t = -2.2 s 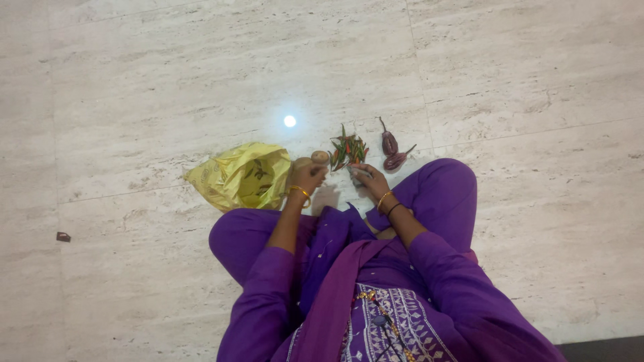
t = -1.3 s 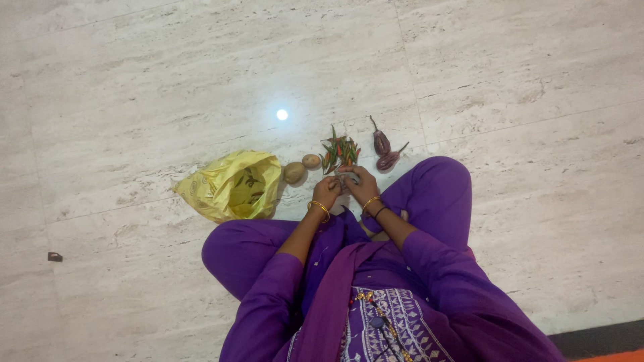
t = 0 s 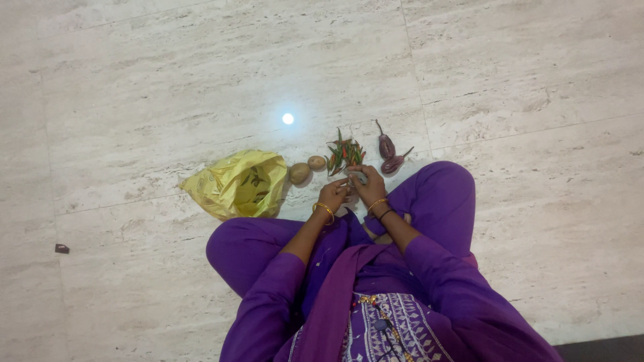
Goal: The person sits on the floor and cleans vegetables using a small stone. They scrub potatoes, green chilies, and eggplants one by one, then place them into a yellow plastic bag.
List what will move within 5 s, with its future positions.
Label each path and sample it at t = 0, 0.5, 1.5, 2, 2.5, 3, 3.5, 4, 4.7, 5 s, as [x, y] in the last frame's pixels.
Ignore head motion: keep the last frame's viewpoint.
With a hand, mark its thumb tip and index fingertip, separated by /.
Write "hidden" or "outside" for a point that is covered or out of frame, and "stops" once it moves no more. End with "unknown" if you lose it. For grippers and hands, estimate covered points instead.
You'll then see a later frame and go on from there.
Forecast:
left hand: [348, 187]/[350, 179] [346, 188]/[349, 180] [340, 188]/[343, 179] [339, 185]/[341, 176] [335, 184]/[337, 174] [337, 182]/[339, 173] [336, 183]/[340, 176] [336, 184]/[340, 176] [344, 185]/[347, 178] [339, 184]/[341, 178]
right hand: [352, 176]/[352, 169] [352, 178]/[351, 170] [343, 186]/[342, 180] [341, 188]/[340, 180] [340, 188]/[340, 180] [341, 185]/[342, 177] [340, 184]/[340, 176] [340, 182]/[340, 174] [346, 178]/[346, 170] [343, 182]/[342, 173]

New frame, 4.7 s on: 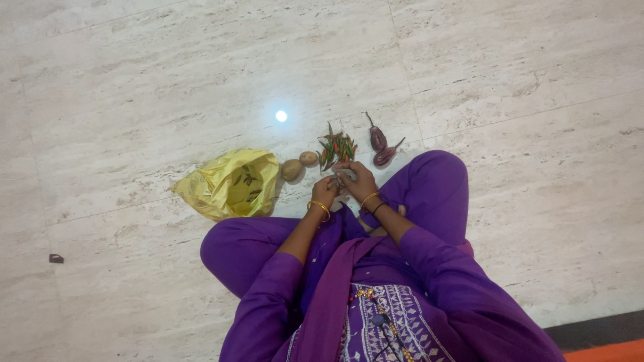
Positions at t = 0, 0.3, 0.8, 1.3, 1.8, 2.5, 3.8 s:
small chili: [334, 181] [330, 179] [330, 180] [344, 179] [340, 168] hidden hidden
left hand: [338, 181]/[341, 174] [333, 181]/[334, 174] [335, 180]/[337, 178] [340, 183]/[345, 175] [339, 170]/[338, 155] [261, 182]/[258, 181] [250, 156]/[247, 152]
right hand: [339, 174]/[338, 166] [337, 179]/[335, 170] [336, 181]/[334, 174] [350, 166]/[348, 162] [343, 164]/[343, 165] [337, 172]/[340, 169] [338, 182]/[341, 176]

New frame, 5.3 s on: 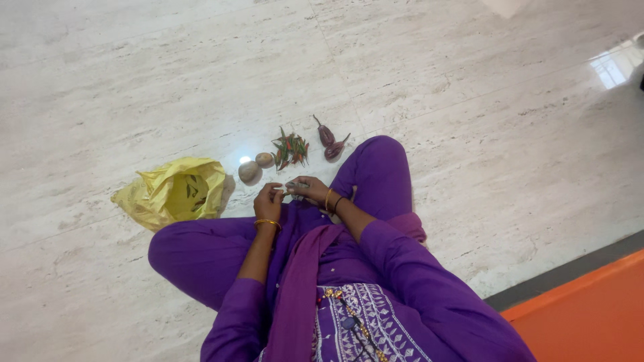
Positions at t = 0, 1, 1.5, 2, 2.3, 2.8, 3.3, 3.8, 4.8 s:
small grey stone-like tool: [297, 186] [290, 189] [291, 184] [290, 184] [290, 181] [287, 185] [287, 187] [289, 181] [281, 191]
left hand: [281, 190]/[280, 185] [283, 188]/[285, 184] [282, 187]/[285, 183] [286, 186]/[288, 184] [291, 188]/[294, 185] [282, 189]/[286, 184] stops
right hand: [292, 189]/[289, 185] [287, 192]/[284, 183] [289, 187]/[285, 179] [287, 187]/[284, 178] [286, 182]/[282, 176] [283, 186]/[279, 180] [284, 187]/[280, 182] [286, 182]/[282, 176] [281, 190]/[276, 185]

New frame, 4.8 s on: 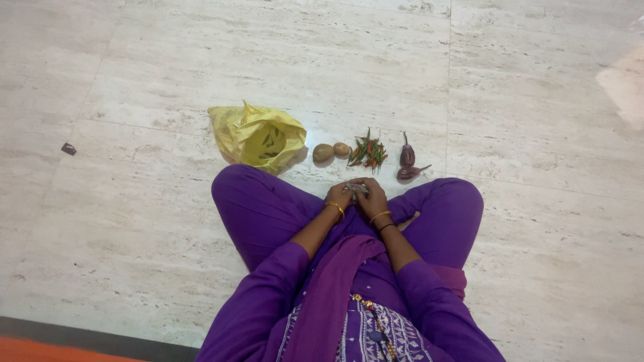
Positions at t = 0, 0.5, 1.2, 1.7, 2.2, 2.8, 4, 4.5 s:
small grey stone-like tool: [357, 188] [357, 188] [359, 187] [358, 186] [364, 192] [376, 184] [372, 192] [371, 193]
left hand: [352, 190]/[358, 183] [349, 187]/[352, 186] [350, 191]/[353, 187] [350, 190]/[354, 183] [350, 193]/[352, 181] [332, 184]/[329, 184] [288, 164]/[286, 162] [288, 162]/[288, 162]
right hand: [358, 187]/[355, 181] [355, 189]/[353, 182] [358, 187]/[356, 179] [359, 187]/[357, 179] [354, 187]/[355, 189] [377, 175]/[384, 169] [370, 188]/[370, 181] [368, 188]/[368, 183]

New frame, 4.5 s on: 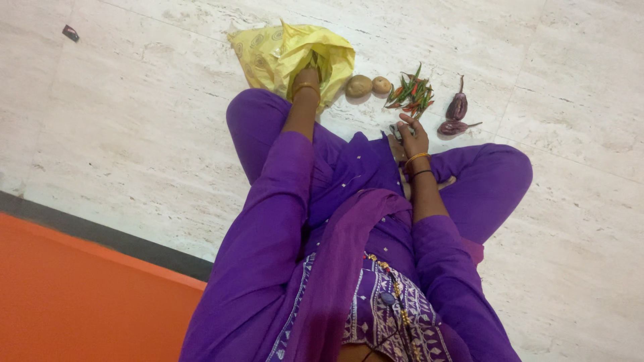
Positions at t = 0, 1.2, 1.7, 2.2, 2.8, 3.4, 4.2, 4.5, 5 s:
small grey stone-like tool: [401, 130] [397, 134] [396, 121] [379, 121] [391, 117] [386, 121] [387, 121] [375, 125] [376, 127]
green chili: hidden hidden [347, 94] [366, 117] [381, 118] [375, 118] [377, 120] [367, 122] [366, 124]
left hand: [312, 74]/[313, 73] [304, 75]/[305, 67] [340, 87]/[337, 87] [366, 117]/[367, 113] [380, 125]/[382, 114] [372, 118]/[374, 113] stops
right hand: [400, 123]/[401, 116] [396, 127]/[396, 121] [391, 122]/[396, 110] [373, 123]/[377, 113] [388, 117]/[392, 107] [381, 122]/[382, 113] [384, 121]/[389, 113] [371, 127]/[374, 120] [372, 127]/[375, 119]

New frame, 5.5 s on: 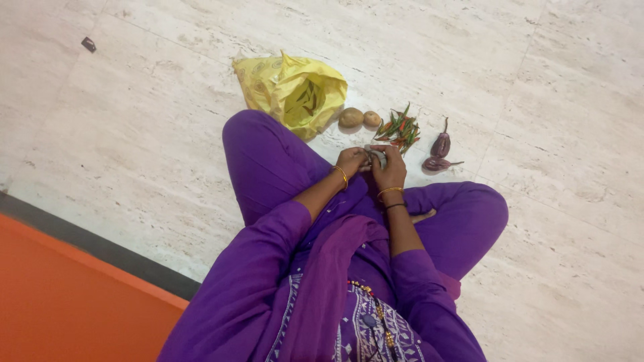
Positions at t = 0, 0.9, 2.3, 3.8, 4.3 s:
small grey stone-like tool: [376, 155] [377, 151] [392, 144] [382, 151] [378, 154]
right hand: [373, 155]/[375, 147] [374, 151]/[376, 141] [388, 145]/[391, 134] [378, 152]/[385, 148] [376, 155]/[381, 151]

